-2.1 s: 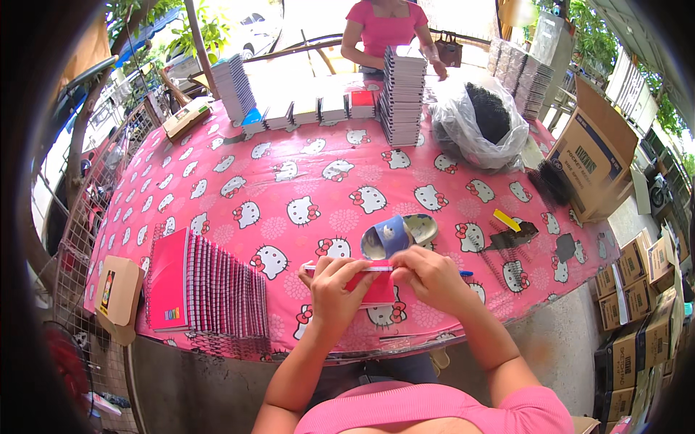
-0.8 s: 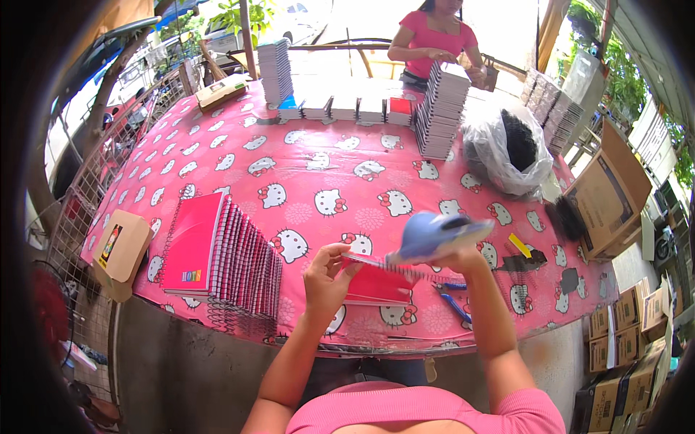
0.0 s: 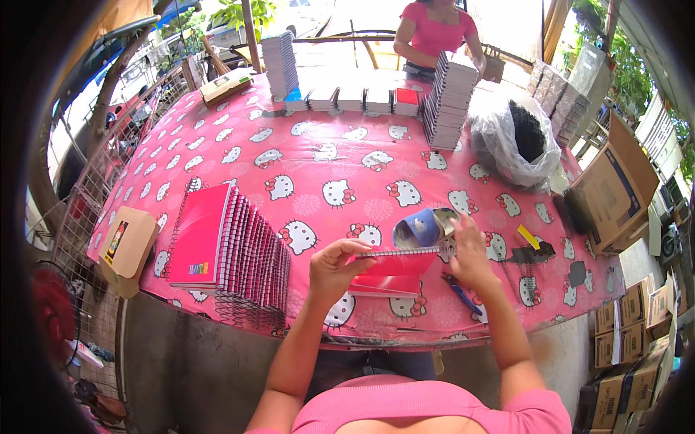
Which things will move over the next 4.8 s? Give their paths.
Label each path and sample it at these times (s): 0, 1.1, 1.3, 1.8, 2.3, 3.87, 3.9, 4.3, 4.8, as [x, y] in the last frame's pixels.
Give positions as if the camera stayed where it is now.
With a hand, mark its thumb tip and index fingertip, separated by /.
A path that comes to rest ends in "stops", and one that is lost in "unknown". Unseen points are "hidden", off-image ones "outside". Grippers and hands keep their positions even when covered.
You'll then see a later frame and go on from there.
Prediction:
blue-handled pliers: [460, 291] [420, 302] [414, 306] [466, 279] stops
pink notebook: [393, 261] [384, 257] [381, 259] [329, 294] [202, 234] stops
black spiral coil: [397, 253] [398, 265] [399, 264] [325, 255] [235, 240] [222, 235] stops
left hand: [370, 263]/[364, 247] [391, 286]/[388, 277] [391, 284]/[393, 279] [342, 323]/[315, 280] [153, 274]/[161, 246] [265, 410]/[229, 389] [265, 410]/[230, 389] [269, 411]/[232, 389] [280, 408]/[239, 385]
right hand: [450, 255]/[454, 224] [416, 314]/[422, 290] [425, 310]/[426, 295] [368, 297]/[350, 265] [215, 196]/[224, 166] outside/[320, 373] outside/[325, 377] outside/[358, 419] outside

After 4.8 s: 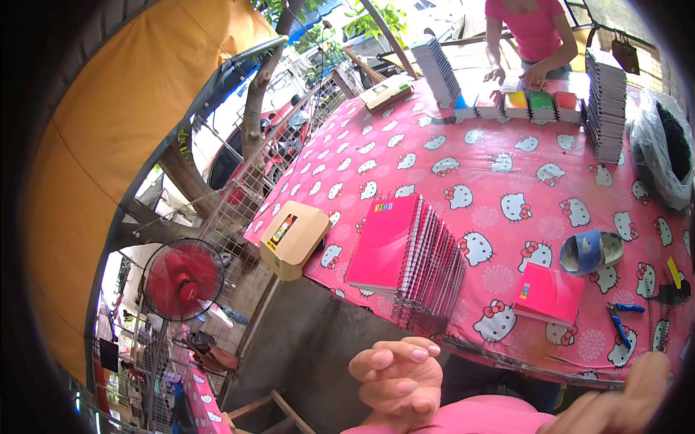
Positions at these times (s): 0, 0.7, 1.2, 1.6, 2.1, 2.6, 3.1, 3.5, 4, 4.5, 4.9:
pink notebook: [549, 294] [549, 294] [549, 294] [549, 294] [549, 294] [549, 294] [549, 294] [548, 289] [548, 288] [555, 281] [555, 283]
left hand: [428, 408]/[404, 383] [500, 369]/[476, 324] [535, 335]/[526, 301] [542, 331]/[541, 302] [540, 323]/[536, 298] [535, 323]/[535, 297] [532, 320]/[533, 295] [514, 295]/[505, 270] [553, 292]/[548, 256] [577, 292]/[574, 282] [574, 292]/[573, 280]

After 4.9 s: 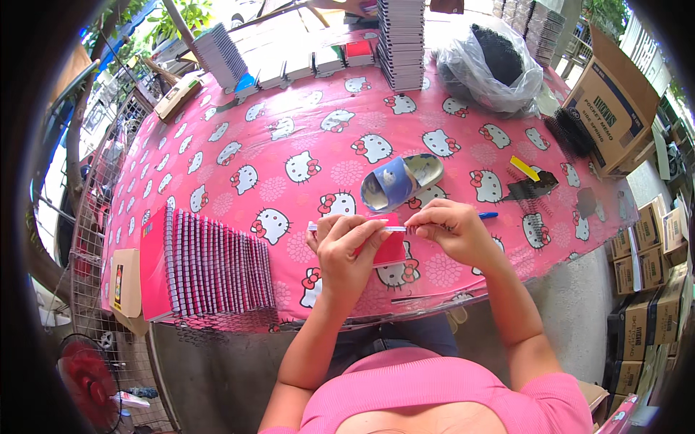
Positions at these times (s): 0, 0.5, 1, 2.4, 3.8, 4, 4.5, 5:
blue slide sandal: [402, 181] [402, 181] [402, 181] [401, 195] [427, 178] stops
blue-handled pliers: [485, 217] [485, 217] [485, 217] [485, 217] [396, 278] [383, 291] [462, 252] [462, 252]
pink notebook: [361, 232] [360, 231] [362, 231] [360, 230] [362, 232] [354, 238] [154, 262] [156, 256]
pink notebook: [391, 253] [391, 253] [391, 253] [391, 253] [391, 253] [391, 253] [391, 253] [388, 219]
black spiral coil: [424, 228] [423, 227] [424, 225] [405, 232] [377, 231] [371, 234] [133, 262] [137, 244]
left hand: [387, 233]/[380, 222] [389, 233]/[378, 221] [385, 233]/[375, 220] [367, 230]/[347, 208] [369, 259]/[363, 251] [358, 263]/[353, 259] [132, 291]/[136, 299] [253, 310]/[181, 281]
right hand: [420, 229]/[411, 219] [411, 238]/[403, 220] [412, 230]/[414, 210] [414, 205]/[405, 184] [407, 281]/[404, 251] [411, 277]/[391, 285] [412, 232]/[429, 206] [412, 211]/[424, 205]

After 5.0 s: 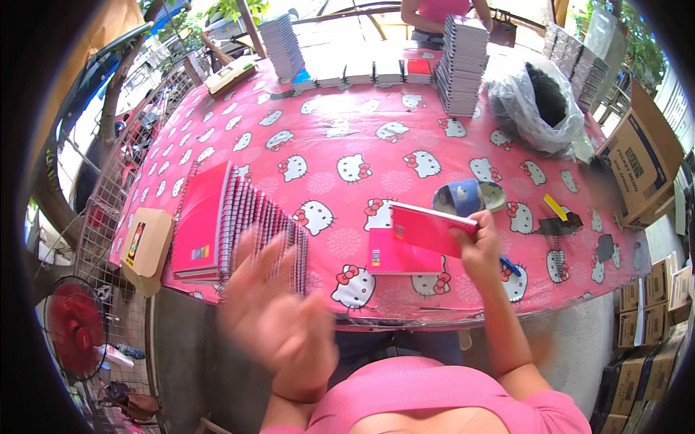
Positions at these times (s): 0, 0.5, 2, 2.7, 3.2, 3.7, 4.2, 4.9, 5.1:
blue slide sandal: [469, 199] [469, 199] [469, 199] [469, 199] [461, 191] [448, 209] [446, 203] [455, 202] [455, 202]
blue-handled pliers: [508, 265] [508, 265] [508, 265] [508, 265] [508, 265] [508, 265] [508, 265] [477, 264] [438, 279]
pink notebook: [432, 229] [411, 239] [407, 242] [404, 243] [402, 246] [405, 244] [402, 247] [393, 242] [394, 243]
black spiral coil: hidden hidden [461, 245] [448, 247] [464, 249] [438, 244] [415, 236] [412, 240] [413, 243]
left hand: [307, 288]/[236, 247] [419, 244]/[414, 237] [428, 247]/[419, 241] [422, 250]/[417, 240] [423, 251]/[411, 237] [424, 251]/[410, 213] [378, 243]/[370, 222] [406, 266]/[402, 251] [405, 267]/[402, 256]
right hand: [449, 227]/[461, 223] [537, 232]/[545, 222] [458, 248]/[455, 239] [437, 254]/[445, 240] [475, 206]/[481, 184] [466, 221]/[464, 196] [439, 227]/[433, 204] [467, 279]/[475, 255] [436, 291]/[441, 261]

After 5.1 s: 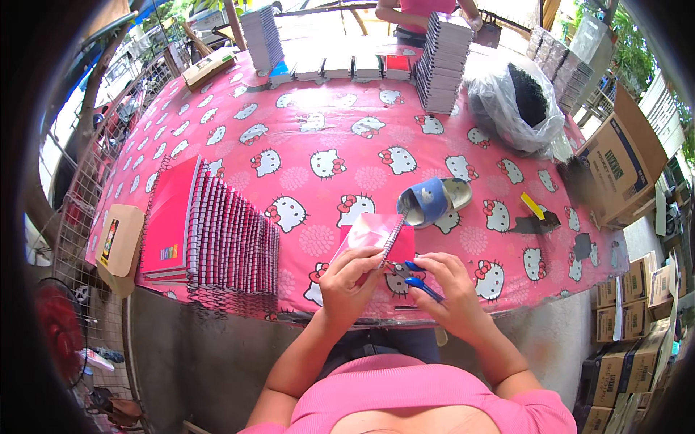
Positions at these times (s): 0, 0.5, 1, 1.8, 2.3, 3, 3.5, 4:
blue-handled pliers: [417, 278] [415, 278] [462, 264] [483, 250] stops
pink notebook: [371, 241] [370, 241] [372, 230] [166, 227] [165, 220] stops
pink notebook: [402, 246] [402, 246] [402, 246] [402, 246] [398, 244] [396, 241] [390, 246] [382, 237]
black spiral coil: [391, 241] [391, 238] [388, 225] [209, 222] [185, 221] stops
left hand: [383, 265]/[380, 254] [377, 261]/[379, 255] [377, 253]/[376, 246] [116, 300]/[122, 252] [341, 238]/[304, 203] [341, 244]/[327, 218] [370, 258]/[359, 215] [404, 243]/[402, 233]
right hand: [414, 290]/[420, 259] [414, 292]/[418, 261] [462, 271]/[465, 247] [199, 180]/[214, 136] [422, 244]/[430, 238] [419, 238]/[421, 231] [406, 248]/[415, 238] [527, 213]/[537, 208]

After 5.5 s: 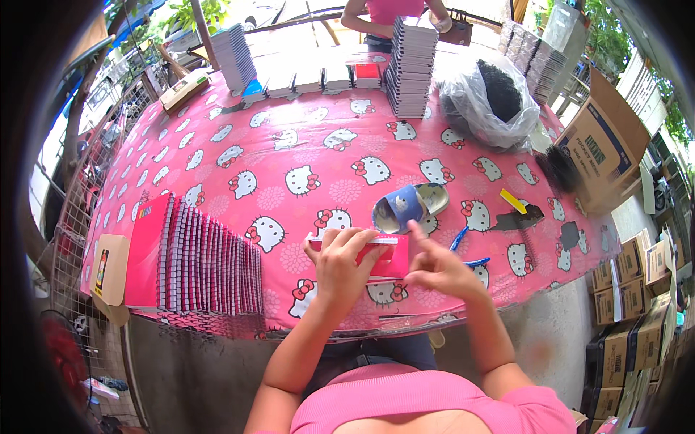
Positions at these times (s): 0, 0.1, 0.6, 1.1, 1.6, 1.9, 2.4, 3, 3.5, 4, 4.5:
blue slide sandal: [409, 207] [409, 207] [409, 207] [409, 207] [409, 207] [409, 207] [409, 207] [410, 191] [392, 211] [390, 186] [425, 201]
pink notebook: [353, 242] [351, 241] [351, 243] [351, 244] [353, 249] [352, 252] [348, 251] [366, 245] [362, 246] [365, 254] [354, 253]
black spiral coil: hidden hidden [413, 236] [396, 241] [402, 247] [410, 253] [390, 248] [420, 248] [396, 244] [375, 236] [377, 256]
left hand: [381, 247]/[372, 236] [378, 245]/[370, 235] [381, 248]/[372, 240] [378, 250]/[367, 236] [380, 253]/[366, 232] [379, 256]/[365, 235] [376, 256]/[366, 238] [381, 248]/[369, 234] [375, 251]/[360, 228] [331, 251]/[325, 233] [365, 277]/[364, 268]
right hand: [404, 278]/[403, 231] [395, 276]/[389, 237] [404, 245]/[404, 233] [394, 247]/[400, 234] [400, 254]/[399, 232] [401, 260]/[406, 241] [388, 256]/[395, 242] [432, 209]/[430, 183] [412, 227]/[411, 212] [416, 191]/[412, 172] [463, 273]/[465, 240]

